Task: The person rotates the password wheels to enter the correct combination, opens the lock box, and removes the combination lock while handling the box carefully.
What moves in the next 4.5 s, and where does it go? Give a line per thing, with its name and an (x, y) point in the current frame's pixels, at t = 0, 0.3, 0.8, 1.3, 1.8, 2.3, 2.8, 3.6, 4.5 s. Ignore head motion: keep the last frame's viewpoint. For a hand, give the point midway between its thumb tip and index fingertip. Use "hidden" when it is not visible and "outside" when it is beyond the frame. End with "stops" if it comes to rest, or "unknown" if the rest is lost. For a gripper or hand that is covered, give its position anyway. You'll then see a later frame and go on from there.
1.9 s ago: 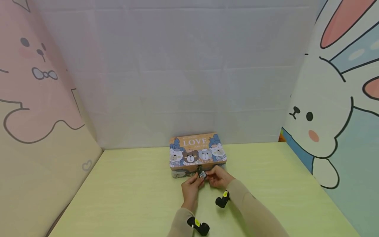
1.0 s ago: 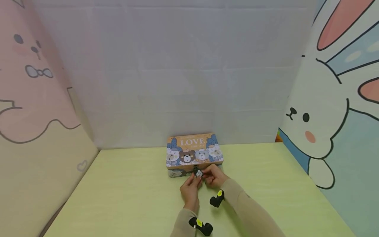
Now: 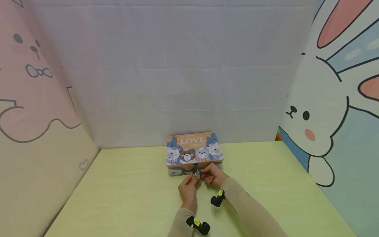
small black combination padlock: (197, 172) (198, 173) (200, 174) (202, 176) (205, 180) (206, 189) (209, 202) (212, 219) (211, 220)
left hand: (195, 174) (195, 175) (196, 175) (198, 175) (201, 178) (203, 188) (206, 203) (209, 221) (209, 224)
right hand: (201, 172) (201, 173) (203, 174) (204, 176) (208, 181) (209, 191) (212, 204) (216, 223) (214, 223)

